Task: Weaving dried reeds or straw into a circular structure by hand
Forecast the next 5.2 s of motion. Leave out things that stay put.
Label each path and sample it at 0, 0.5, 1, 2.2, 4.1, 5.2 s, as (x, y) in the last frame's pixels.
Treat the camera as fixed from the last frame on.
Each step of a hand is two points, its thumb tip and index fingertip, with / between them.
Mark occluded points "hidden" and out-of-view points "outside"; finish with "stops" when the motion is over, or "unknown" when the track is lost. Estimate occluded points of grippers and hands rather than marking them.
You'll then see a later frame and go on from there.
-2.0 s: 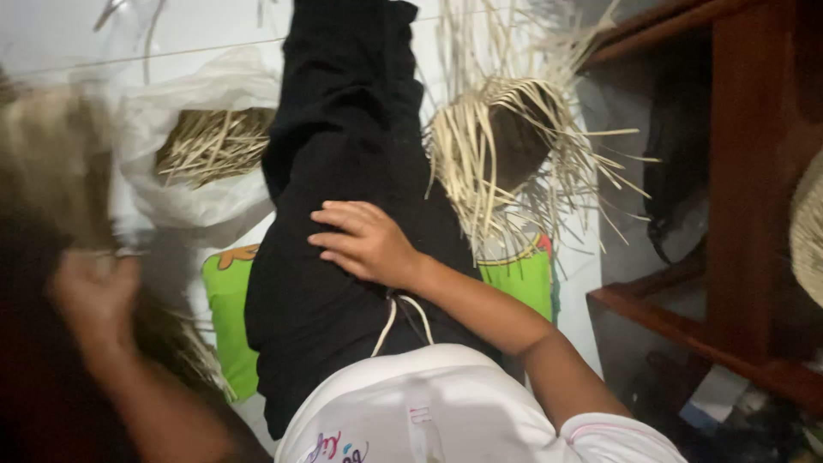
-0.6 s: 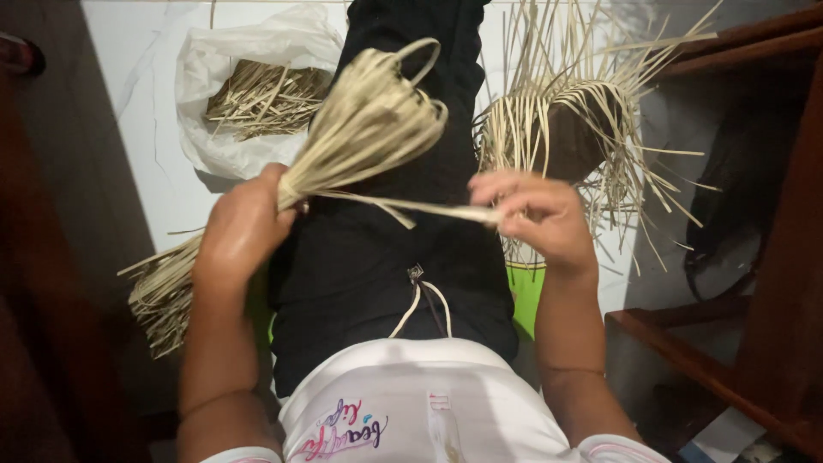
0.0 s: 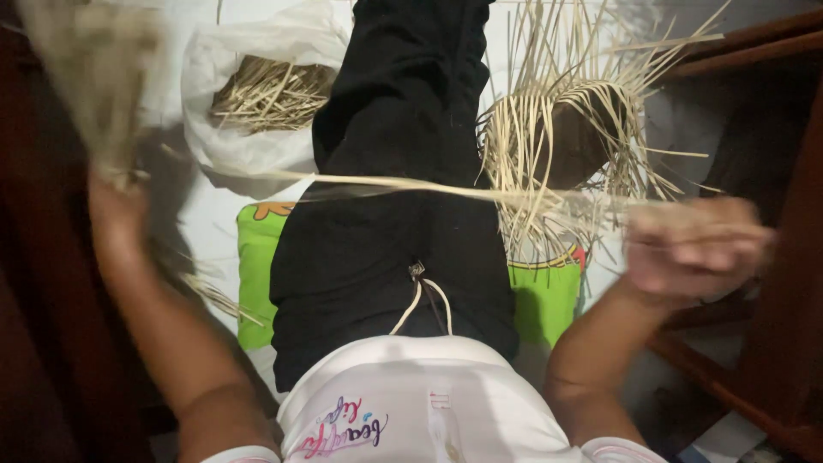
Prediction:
bundle of dried reeds: (118, 186) (134, 200) stops
long dried reed strand: (437, 188) (384, 220) (492, 92) (596, 215) (523, 184) (481, 164)
left hand: (133, 189)/(114, 153) (335, 137)/(263, 106) (546, 221)/(553, 203) (429, 212)/(426, 219) (456, 214)/(448, 216) (439, 188)/(424, 197)
right hand: (752, 245)/(747, 248) (549, 205)/(544, 201) (565, 209)/(577, 212) (822, 226)/outside (678, 179)/(678, 172) (729, 139)/(710, 131)

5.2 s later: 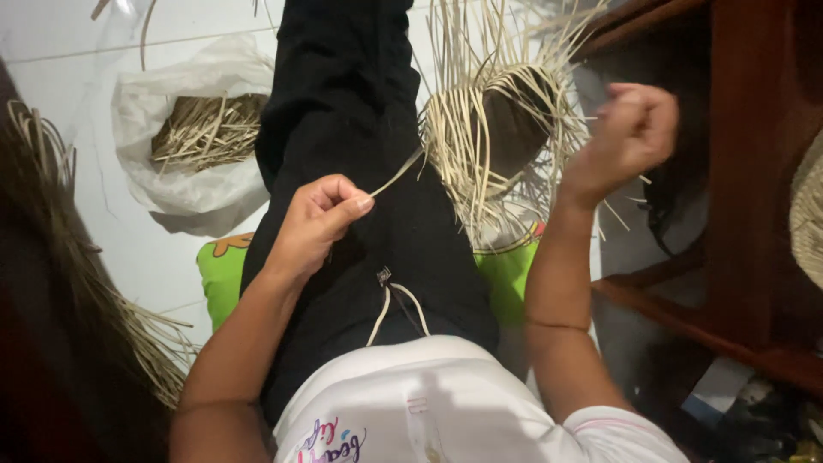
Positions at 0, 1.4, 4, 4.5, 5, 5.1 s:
long dried reed strand: (405, 167) (412, 187) (586, 135) (552, 115) (541, 119) (550, 114)
left hand: (369, 198)/(358, 209) (387, 209)/(379, 215) unknown
right hand: (623, 103)/(605, 98) (449, 135)/(439, 141) (579, 142)/(578, 137) (553, 121)/(560, 120) (560, 133)/(561, 127) (574, 127)/(576, 121)

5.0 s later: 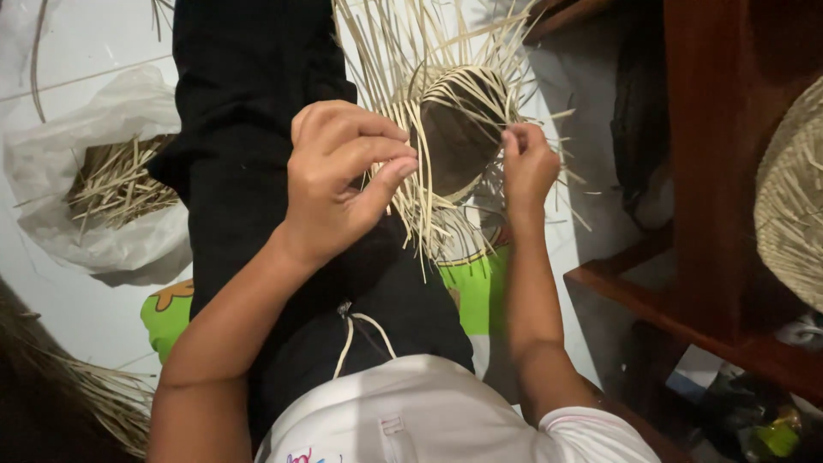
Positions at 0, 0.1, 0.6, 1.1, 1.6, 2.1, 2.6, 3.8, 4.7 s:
long dried reed strand: (489, 122) (491, 122) (434, 182) (383, 147) (380, 141) (352, 137) (339, 102) (473, 75) hidden
left hand: (413, 156)/(409, 164) (425, 165)/(415, 161) (433, 176)/(427, 179) (264, 105)/(246, 87) (364, 146)/(362, 121) (317, 120)/(317, 130) (318, 131)/(317, 117) (365, 105)/(366, 110) (366, 106)/(366, 100)
right hand: (510, 135)/(511, 130) (519, 135)/(520, 128) (431, 186)/(436, 183) (423, 166)/(427, 171) (391, 145)/(393, 142) (382, 146)/(380, 141) (383, 124)/(384, 131) (586, 58)/(601, 56) (428, 147)/(419, 91)

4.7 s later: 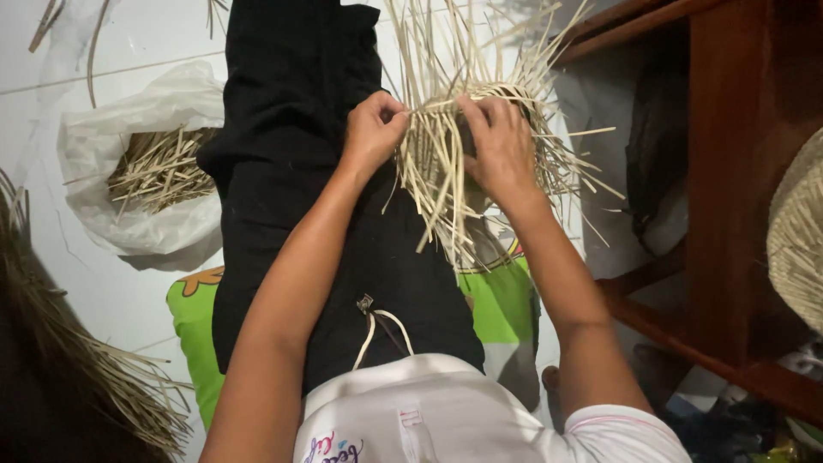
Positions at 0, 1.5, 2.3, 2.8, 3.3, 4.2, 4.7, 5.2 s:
left hand: (404, 115)/(404, 109) (410, 111)/(409, 111) (414, 114)/(413, 114) (421, 105)/(419, 121) (425, 108)/(416, 123) (419, 108)/(408, 125) (423, 105)/(419, 112) (424, 114)/(424, 120)
right hand: (462, 157)/(462, 104) (416, 126)/(410, 120) (434, 73)/(428, 76) (422, 149)/(427, 116) (453, 109)/(457, 111) (421, 118)/(430, 113) (427, 97)/(434, 96) (432, 78)/(441, 76)

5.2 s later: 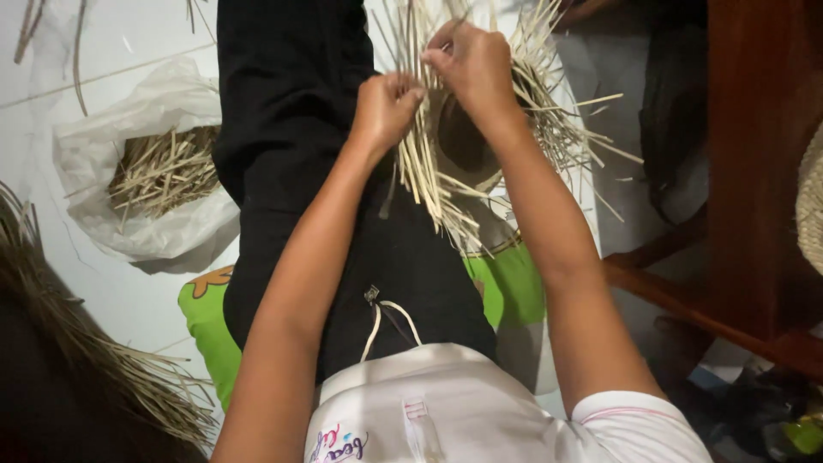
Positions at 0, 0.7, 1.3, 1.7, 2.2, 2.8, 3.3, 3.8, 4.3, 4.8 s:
short reed piece: hidden hidden hidden hidden hidden hidden hidden hidden (488, 149) (515, 193)
left hand: (417, 93)/(419, 100) (420, 94)/(418, 103) (425, 93)/(425, 99) (431, 95)/(420, 109) (430, 89)/(430, 96) (445, 94)/(440, 103) (441, 85)/(434, 82) (439, 79)/(430, 81) (447, 87)/(429, 92) (445, 92)/(432, 93)
right hand: (423, 53)/(431, 51) (431, 107)/(427, 106) (432, 86)/(433, 85) (441, 74)/(442, 73) (434, 97)/(429, 101) (442, 105)/(441, 96) (460, 76)/(458, 76) (444, 102)/(473, 120) (521, 183)/(514, 193) (552, 235)/(542, 241)

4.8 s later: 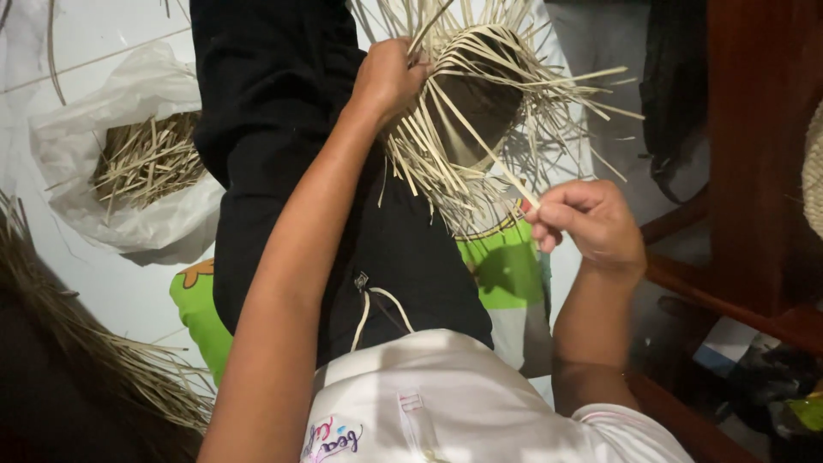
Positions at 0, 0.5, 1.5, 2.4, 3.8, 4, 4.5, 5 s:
bundle of dried reeds: (71, 334) (71, 334) (71, 334) (71, 334) (118, 286) (113, 285) (66, 289) (38, 346)
partly woven reed basket: (472, 100) (470, 107) (440, 121) stops
short reed piece: (502, 167) (695, 142) (287, 231) hidden hidden hidden hidden hidden
long dried reed strand: hidden hidden hidden hidden (144, 222) (158, 217) (187, 233) (422, 177)
left hand: (430, 67)/(417, 69) (428, 72)/(413, 76) (272, 259)/(286, 235) (141, 206)/(136, 200) (166, 269)/(129, 237) (160, 270)/(121, 241) (91, 278)/(60, 250) (45, 273)/outside
right hand: (541, 209)/(531, 216) (620, 197)/(615, 183) (283, 239)/(289, 233) (209, 174)/(195, 173) (168, 206)/(173, 187) (187, 193)/(188, 190) (345, 199)/(353, 200) (475, 218)/(456, 211)

